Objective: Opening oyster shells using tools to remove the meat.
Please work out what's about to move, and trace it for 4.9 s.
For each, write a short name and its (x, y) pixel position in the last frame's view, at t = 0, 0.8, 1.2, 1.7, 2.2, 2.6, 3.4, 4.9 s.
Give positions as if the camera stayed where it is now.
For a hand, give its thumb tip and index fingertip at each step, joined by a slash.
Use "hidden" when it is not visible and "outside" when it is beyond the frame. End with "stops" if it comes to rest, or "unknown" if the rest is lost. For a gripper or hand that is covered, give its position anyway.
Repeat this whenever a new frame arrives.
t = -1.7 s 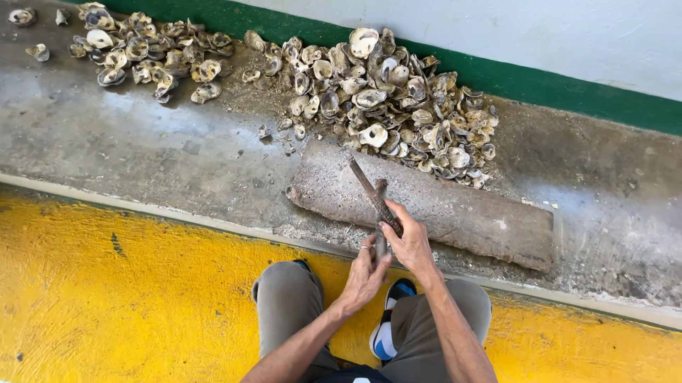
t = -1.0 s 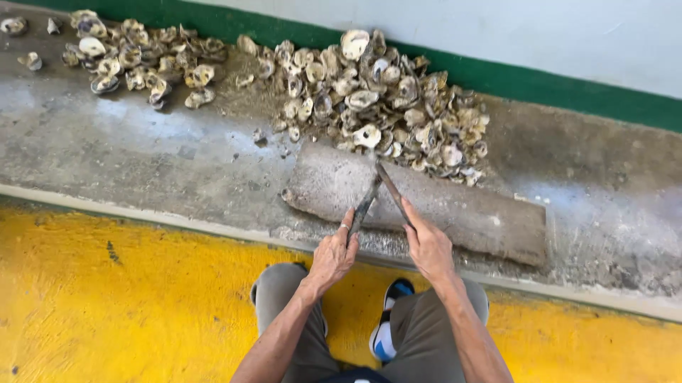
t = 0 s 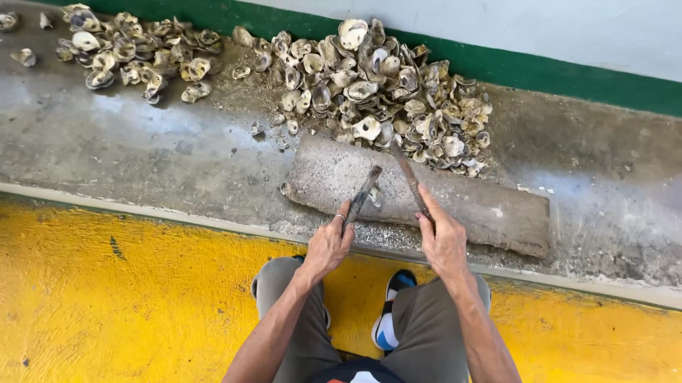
rusty brown hammer: (412, 184) (387, 177) (393, 171) (388, 172) (410, 166) (411, 173) (407, 174) (420, 172)
gray-handled nail punch: (358, 202) (385, 222) (388, 219) (385, 222) (404, 217) (405, 221) (401, 219) (407, 221)
small pale oyster shell: (374, 196) (374, 196) (366, 182) (364, 177) (327, 168) (233, 89) hidden hidden
dark gray oyster shell: (321, 98) (321, 98) (321, 98) (321, 98) (321, 98) (321, 98) (322, 87) (373, 181)
left hand: (351, 227)/(345, 199) (376, 232)/(366, 210) (367, 190)/(357, 176) (367, 183)/(362, 177) (319, 164)/(323, 167) (214, 93)/(225, 94) (329, 118)/(322, 97) (360, 183)/(358, 178)
right hand: (420, 215)/(424, 186) (382, 211)/(397, 183) (386, 211)/(400, 181) (383, 214)/(399, 182) (403, 207)/(417, 181) (403, 209)/(415, 186) (398, 209)/(414, 185) (407, 209)/(426, 185)

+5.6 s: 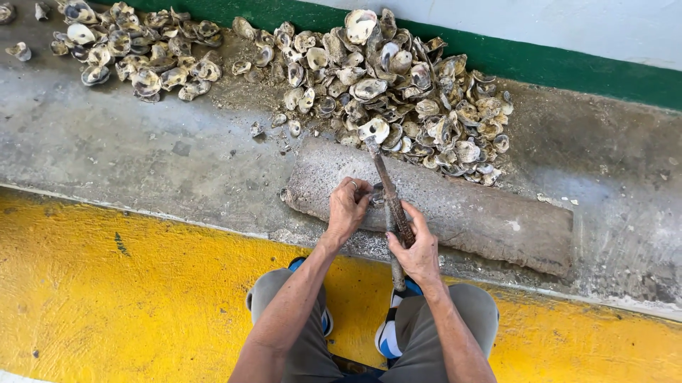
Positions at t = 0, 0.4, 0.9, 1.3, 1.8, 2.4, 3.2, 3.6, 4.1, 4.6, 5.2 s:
rusty brown hammer: (391, 196) (383, 196) (420, 196) (412, 209) (412, 206) (390, 197) (396, 192) (405, 186) (420, 177) (430, 172) (430, 175)
gray-handled nail punch: (394, 240) (380, 237) (374, 227) (373, 225) (373, 223) (379, 228) (390, 244) (399, 238) (410, 235) (412, 231) (416, 230)
dark gray oyster shell: (375, 196) (383, 199) (383, 199) (383, 199) (383, 199) (383, 199) (379, 202) (389, 188) (390, 185) (359, 175) (323, 163)
left hand: (368, 196)/(367, 189) (386, 253)/(376, 230) (377, 242)/(371, 225) (375, 241)/(369, 225) (375, 245)/(374, 232) (386, 248)/(384, 237) (391, 244)/(381, 207) (376, 203)/(389, 175) (392, 201)/(387, 171) (385, 189)/(388, 165) (334, 172)/(323, 155)
right hand: (388, 234)/(404, 202) (387, 232)/(396, 204) (426, 242)/(436, 213) (424, 245)/(428, 216) (423, 247)/(427, 217) (392, 233)/(407, 201) (391, 227)/(404, 195) (398, 223)/(414, 194) (410, 218)/(428, 189) (414, 214)/(433, 188) (417, 213)/(432, 189)

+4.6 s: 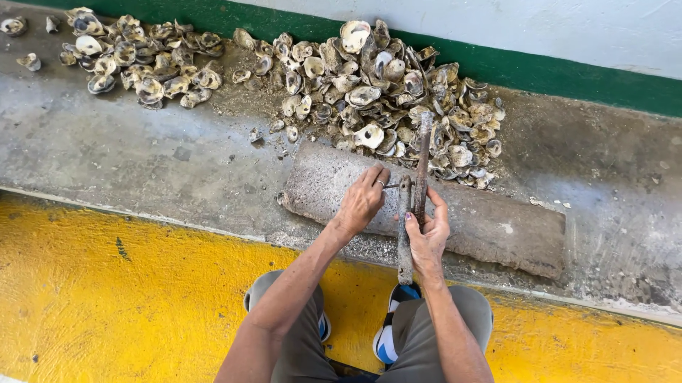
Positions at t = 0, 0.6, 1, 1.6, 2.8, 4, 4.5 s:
rusty brown hammer: (422, 174) (422, 178) (406, 180) (407, 179) (391, 179) (401, 215) (408, 216)
gray-handled nail punch: (405, 231) (409, 231) (400, 233) (401, 233) (390, 232) (364, 214) (362, 216)
dark gray oyster shell: (353, 177) (320, 165) hidden hidden hidden hidden hidden
left hand: (379, 191)/(382, 168) (330, 174)/(319, 158) (259, 102)/(209, 73) (362, 139)/(363, 124) (369, 189)/(370, 184) (356, 231)/(354, 214) (354, 231)/(352, 217)
right hand: (406, 214)/(425, 189) (410, 214)/(425, 192) (397, 215)/(413, 191) (398, 214)/(414, 189) (388, 219)/(403, 188) (411, 246)/(413, 215) (418, 248)/(420, 218)

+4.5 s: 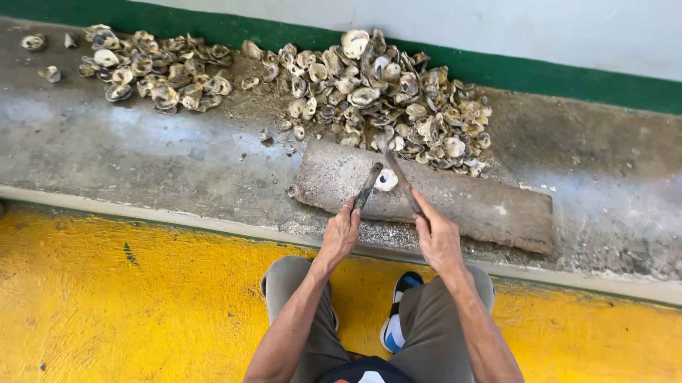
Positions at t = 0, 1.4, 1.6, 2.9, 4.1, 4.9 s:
rusty brown hammer: (406, 188) (393, 169) (395, 173) (399, 171) (394, 172) (392, 170)
gray-handled nail punch: (363, 196) (394, 209) stops
white angular oyster shell: (386, 180) (386, 180) (376, 172) (339, 161) (230, 85) (230, 85)
left hand: (356, 209)/(354, 198) (369, 198)/(366, 183) (375, 191)/(367, 167) (327, 159)/(328, 154) (339, 140)/(344, 134) (363, 187)/(371, 184)
right hand: (416, 217)/(416, 189) (390, 203)/(403, 176) (391, 206)/(402, 180) (392, 207)/(407, 183) (389, 207)/(403, 182) (387, 207)/(401, 180)

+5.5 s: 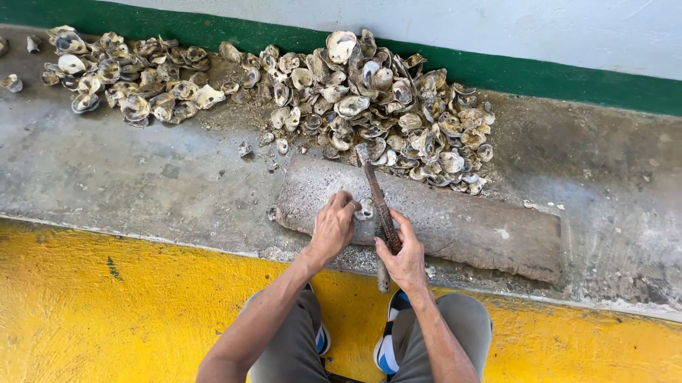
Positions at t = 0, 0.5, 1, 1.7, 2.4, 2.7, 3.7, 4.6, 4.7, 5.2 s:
rusty brown hammer: (380, 202) (386, 200) (399, 216) (414, 202) (392, 202) (394, 200) (402, 195) (392, 197) (393, 198) (399, 196)
gray-handled nail punch: (383, 247) (365, 229) (364, 223) (365, 223) (386, 246) (391, 248) (396, 246) stops
cream rounded oyster shell: (363, 210) (362, 218) (362, 218) (362, 218) (362, 218) (368, 218) (326, 172) (211, 101) stops
left hand: (348, 212)/(357, 207) (361, 247)/(356, 226) (356, 247)/(353, 225) (356, 245)/(354, 225) (386, 261)/(369, 230) (368, 218)/(364, 204) (316, 170)/(320, 179) (347, 139)/(340, 119) (349, 142)/(344, 126) (350, 136)/(348, 137)
right hand: (378, 241)/(391, 211) (394, 235)/(399, 209) (412, 246)/(412, 219) (421, 241)/(425, 216) (385, 235)/(400, 205) (388, 235)/(400, 207) (394, 233)/(409, 206) stops

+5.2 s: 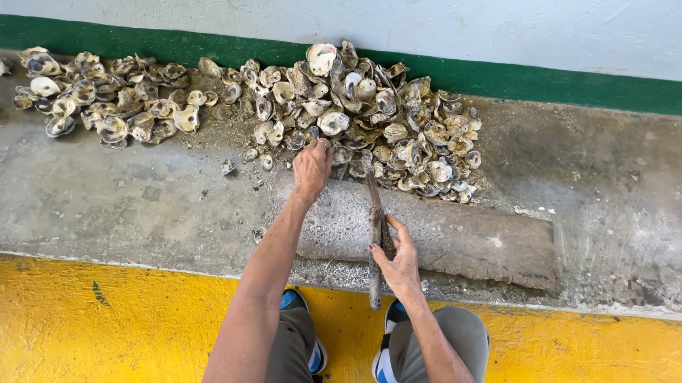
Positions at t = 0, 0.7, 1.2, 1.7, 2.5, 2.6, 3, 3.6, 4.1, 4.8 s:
rusty brown hammer: (379, 211) (380, 207) (369, 212) (367, 211) (385, 226) (388, 220) (385, 226) (392, 209) (367, 216) (380, 210)
gray-handled nail punch: (375, 259) (376, 259) (368, 260) (360, 254) (347, 233) (346, 232) (347, 232) (346, 234) (368, 256) (379, 258)
small gray-white oyster shell: (315, 135) (355, 206) (354, 209) stops
left hand: (329, 149)/(327, 151) (342, 205)/(340, 208) (345, 208)/(342, 206) (363, 275)/(353, 258) (336, 254)/(333, 232) (336, 252)/(333, 231) (336, 251)/(333, 231) (337, 251)/(334, 232) (372, 275)/(355, 245) (349, 214)/(346, 206)
right hand: (372, 246)/(387, 217) (373, 244)/(386, 216) (366, 246)/(377, 218) (366, 243)/(376, 220) (398, 258)/(397, 228) (401, 257)/(403, 225) (398, 256)/(397, 227) (403, 252)/(407, 225) (365, 252)/(380, 221) (375, 253)/(389, 221)

